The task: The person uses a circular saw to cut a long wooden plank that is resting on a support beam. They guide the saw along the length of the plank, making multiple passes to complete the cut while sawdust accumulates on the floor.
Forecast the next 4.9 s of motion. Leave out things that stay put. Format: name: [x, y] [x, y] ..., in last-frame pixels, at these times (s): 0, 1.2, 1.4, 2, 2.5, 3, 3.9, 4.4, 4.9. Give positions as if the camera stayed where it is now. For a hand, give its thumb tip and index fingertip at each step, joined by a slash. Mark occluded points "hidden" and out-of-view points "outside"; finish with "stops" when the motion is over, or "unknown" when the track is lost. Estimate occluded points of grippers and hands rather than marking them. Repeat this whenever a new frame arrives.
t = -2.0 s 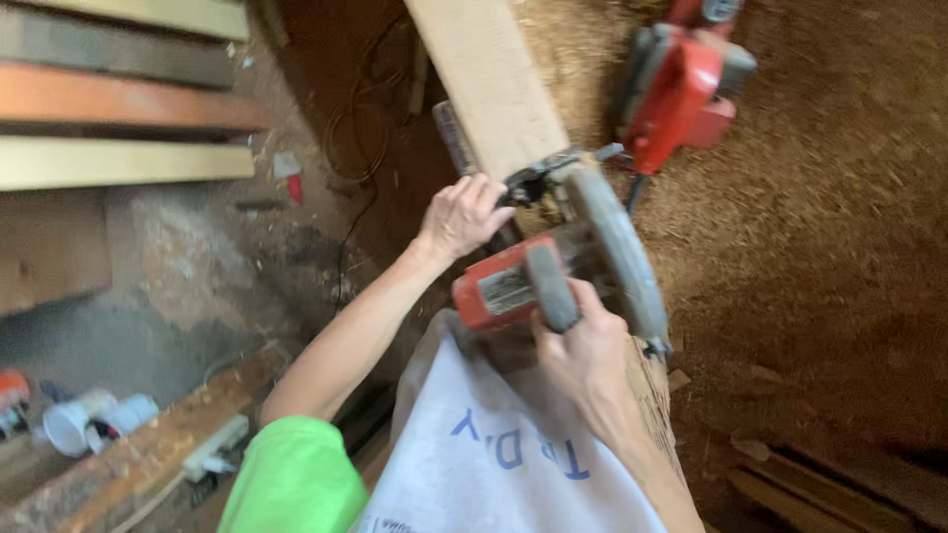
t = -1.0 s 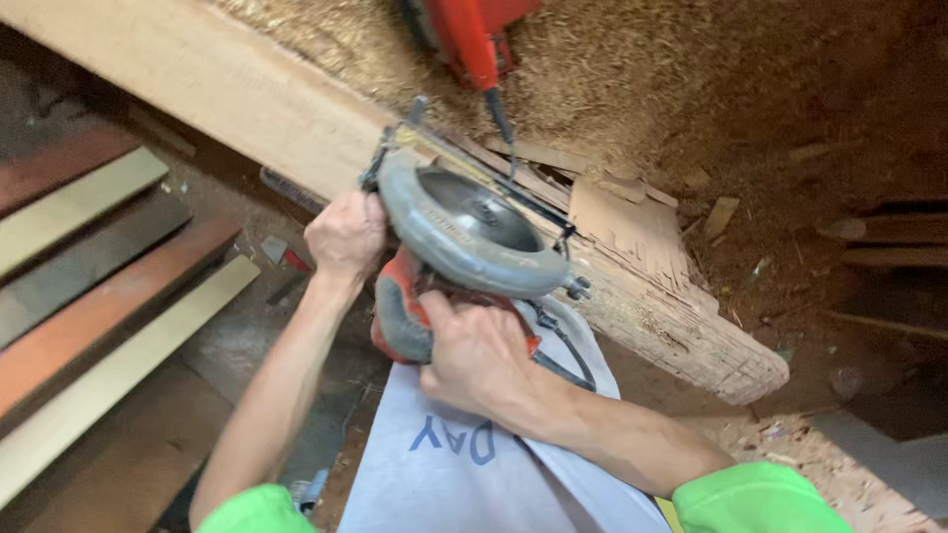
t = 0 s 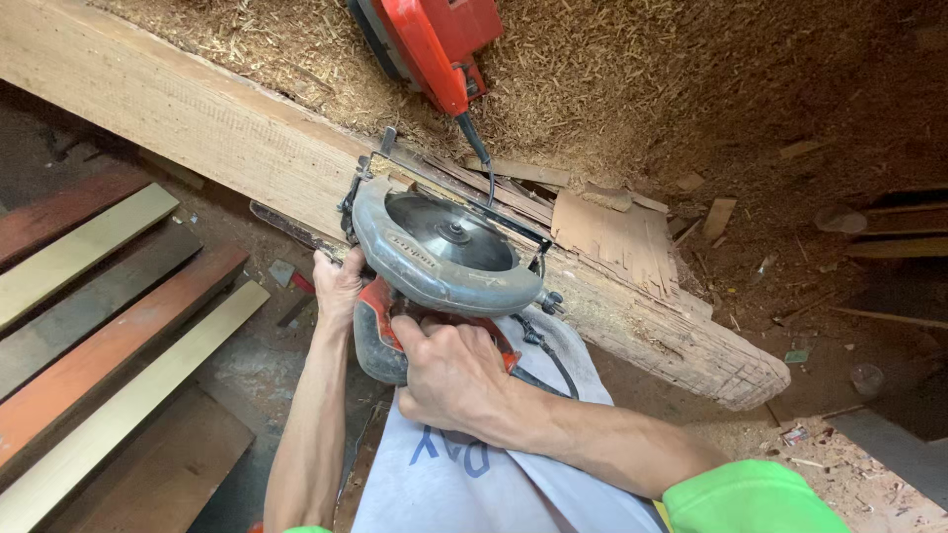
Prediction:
red and grey circular saw: [441, 269] [441, 271] [441, 270] [437, 270] [455, 249] [459, 240] [443, 248] [427, 260] [406, 257]
left hand: [362, 245]/[346, 238] [352, 249]/[361, 234] [353, 247]/[361, 231] [362, 246]/[334, 236] [395, 196]/[412, 211] [421, 191]/[425, 218] [406, 213]/[416, 236] [404, 296]/[407, 286] [394, 287]/[400, 281]
right hand: [418, 382]/[407, 325] [418, 379]/[406, 325] [417, 377]/[405, 321] [428, 371]/[412, 316] [441, 325]/[435, 292] [445, 318]/[440, 293] [436, 315]/[432, 290] [436, 318]/[437, 292] [413, 315]/[417, 295]

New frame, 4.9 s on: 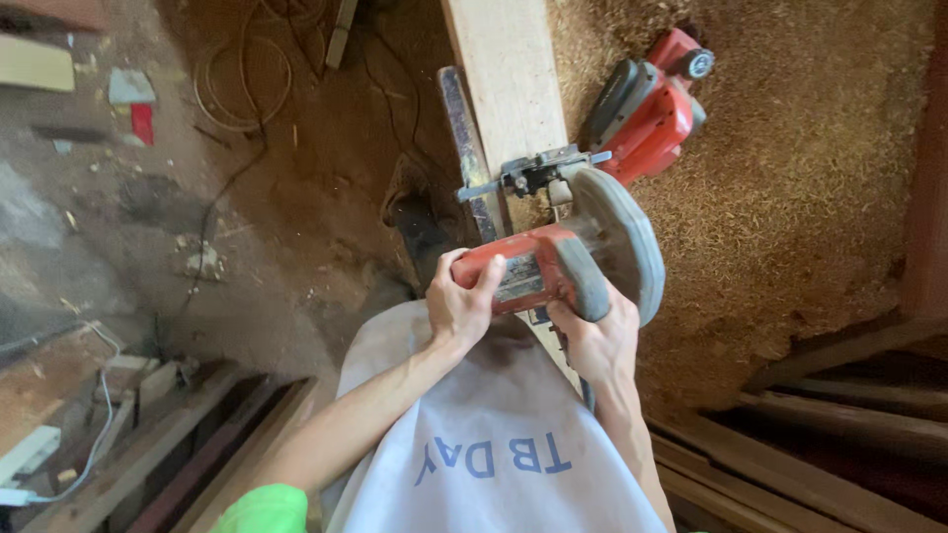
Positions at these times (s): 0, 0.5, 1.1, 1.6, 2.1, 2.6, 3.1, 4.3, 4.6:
red and grey circular saw: [560, 255] [557, 235] [560, 237] [558, 240] [559, 235] [553, 225] [541, 215] [536, 183] [536, 177]
left hand: [500, 260]/[469, 251] [505, 252]/[474, 244] [503, 248]/[473, 242] [481, 236]/[463, 232] [473, 227]/[466, 229] [459, 213]/[458, 218] [448, 197]/[449, 202] [447, 159]/[447, 166] [444, 150]/[444, 159]
right hand: [556, 306]/[563, 293] [562, 289]/[566, 278] [557, 291]/[562, 279] [552, 279]/[558, 281] [554, 272]/[559, 274] [546, 257]/[550, 260] [535, 237]/[537, 245] [534, 189]/[537, 202] [530, 184]/[535, 200]

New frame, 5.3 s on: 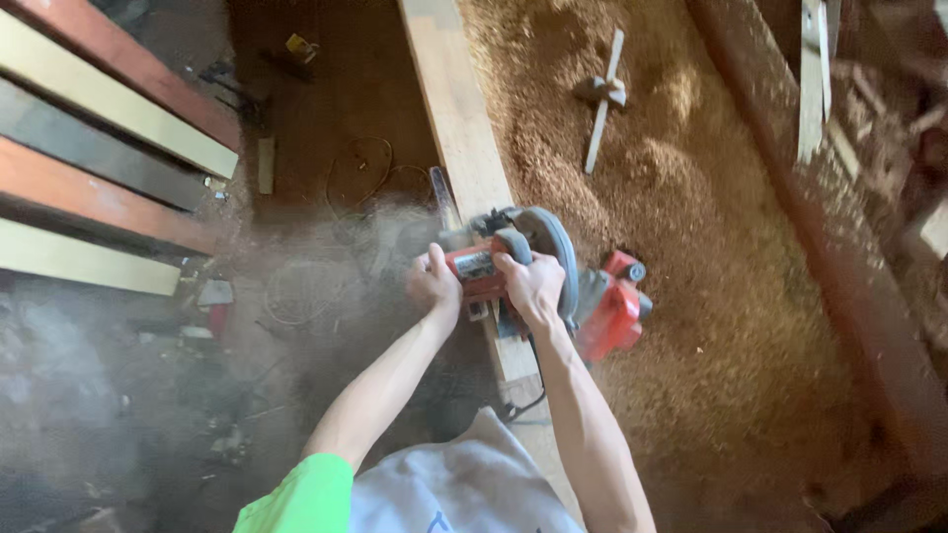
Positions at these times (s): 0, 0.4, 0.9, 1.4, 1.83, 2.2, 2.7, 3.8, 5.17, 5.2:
red and grey circular saw: [511, 259] [509, 253] [518, 262] [513, 253] [499, 234] [493, 225] [490, 217] [486, 205] [485, 189] [485, 188]
left hand: [435, 244]/[437, 258] [409, 243]/[423, 264] [418, 237]/[437, 256] [416, 234]/[432, 252] [414, 217]/[424, 232] [420, 207]/[421, 222] [417, 198]/[417, 213] [437, 219]/[421, 243] [437, 203]/[426, 230] [436, 202]/[427, 230]
right hand: [499, 257]/[509, 265] [487, 257]/[500, 262] [485, 250]/[494, 259] [478, 244]/[485, 256] [485, 226]/[493, 230] [484, 214]/[493, 226] [482, 207]/[488, 219] [476, 188]/[485, 203] [474, 169]/[482, 186] [474, 169]/[481, 185]

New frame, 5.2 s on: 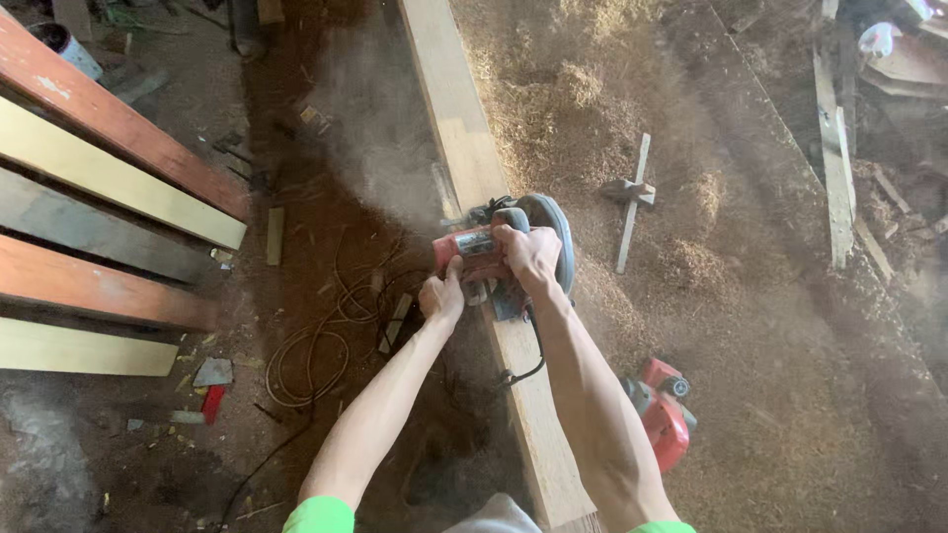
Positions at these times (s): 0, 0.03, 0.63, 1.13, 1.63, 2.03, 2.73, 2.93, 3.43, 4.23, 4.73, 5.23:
red and grey circular saw: [507, 247] [507, 246] [506, 238] [509, 229] [508, 222] [518, 224] [527, 227] [523, 226] [492, 211] [477, 205] [467, 199] [469, 186]
left hand: [457, 258]/[444, 283] [456, 257]/[444, 283] [455, 249]/[445, 278] [459, 242]/[446, 268] [452, 235]/[449, 268] [445, 224]/[450, 248] [444, 222]/[455, 243] [442, 212]/[447, 239] [440, 203]/[426, 242] [437, 199]/[422, 241] [431, 193]/[420, 237] [431, 181]/[420, 223]
right hand: [499, 230]/[506, 246] [499, 229]/[505, 245] [499, 220]/[510, 237] [501, 210]/[511, 228] [500, 201]/[514, 217] [508, 200]/[513, 211] [508, 198]/[510, 205] [503, 196]/[506, 208] [485, 185]/[490, 196] [466, 176]/[481, 192] [458, 170]/[470, 184] [457, 163]/[466, 179]

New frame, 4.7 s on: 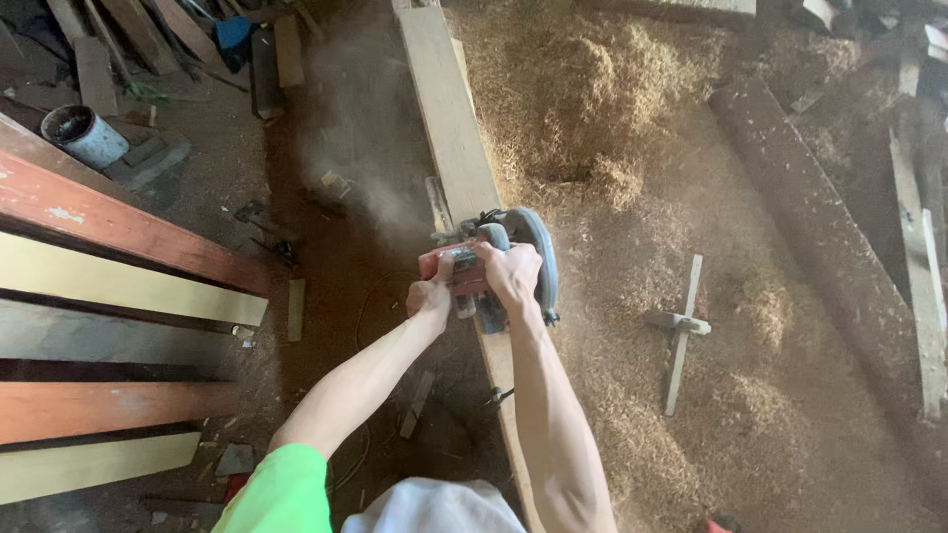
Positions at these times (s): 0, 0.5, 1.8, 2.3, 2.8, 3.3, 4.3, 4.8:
red and grey circular saw: [489, 265] [492, 252] [493, 233] [494, 229] [492, 221] [489, 200] [488, 158] [489, 146]
left hand: [451, 254]/[436, 291] [452, 242]/[437, 277] [456, 223]/[444, 251] [458, 219]/[437, 257] [456, 213]/[442, 248] [453, 192]/[432, 230] [453, 151]/[435, 192] [454, 139]/[432, 181]
right hand: [480, 245]/[493, 254] [480, 234]/[490, 250] [482, 212]/[493, 228] [483, 208]/[493, 224] [482, 200]/[491, 216] [479, 179]/[490, 195] [477, 132]/[487, 152] [479, 118]/[487, 137]

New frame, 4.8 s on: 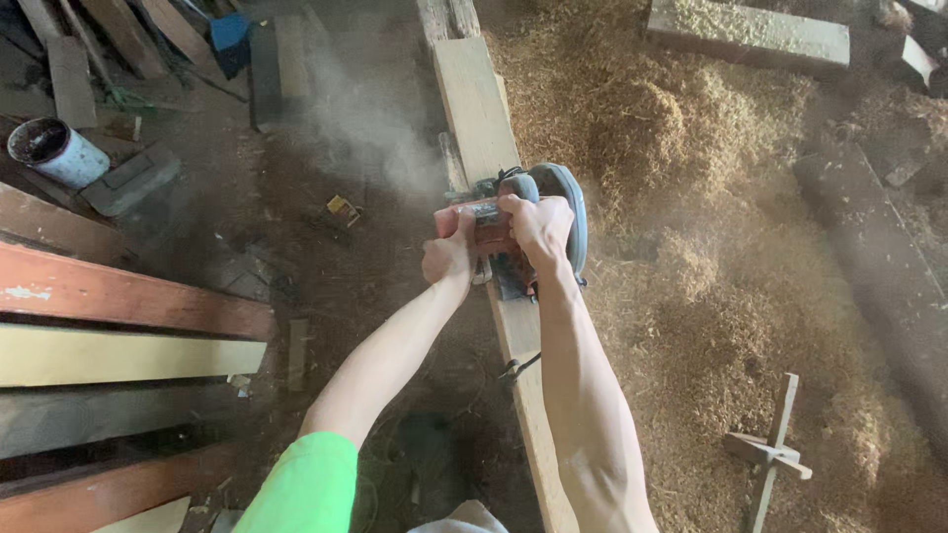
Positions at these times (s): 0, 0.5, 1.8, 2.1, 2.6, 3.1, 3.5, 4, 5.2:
red and grey circular saw: [515, 222] [514, 214] [512, 196] [510, 196] [504, 196] [501, 189] [515, 221] [497, 208] [493, 257]
long pale wooden plank: [524, 348] [524, 348] [524, 348] [524, 348] [524, 348] [524, 348] [518, 261] [544, 257] [593, 453]
left hand: [471, 208]/[443, 248] [472, 202]/[439, 242] [470, 187]/[443, 224] [466, 187]/[434, 228] [446, 195]/[440, 237] [472, 117]/[432, 104] [509, 135]/[459, 102] [488, 126]/[449, 105] [426, 292]/[434, 299]
right hand: [506, 201]/[516, 219] [505, 191]/[512, 209] [502, 171]/[509, 186] [500, 171]/[506, 188] [493, 174]/[501, 183] [493, 181]/[505, 185] [503, 238]/[517, 235] [479, 221]/[489, 224] [472, 223]/[486, 245]

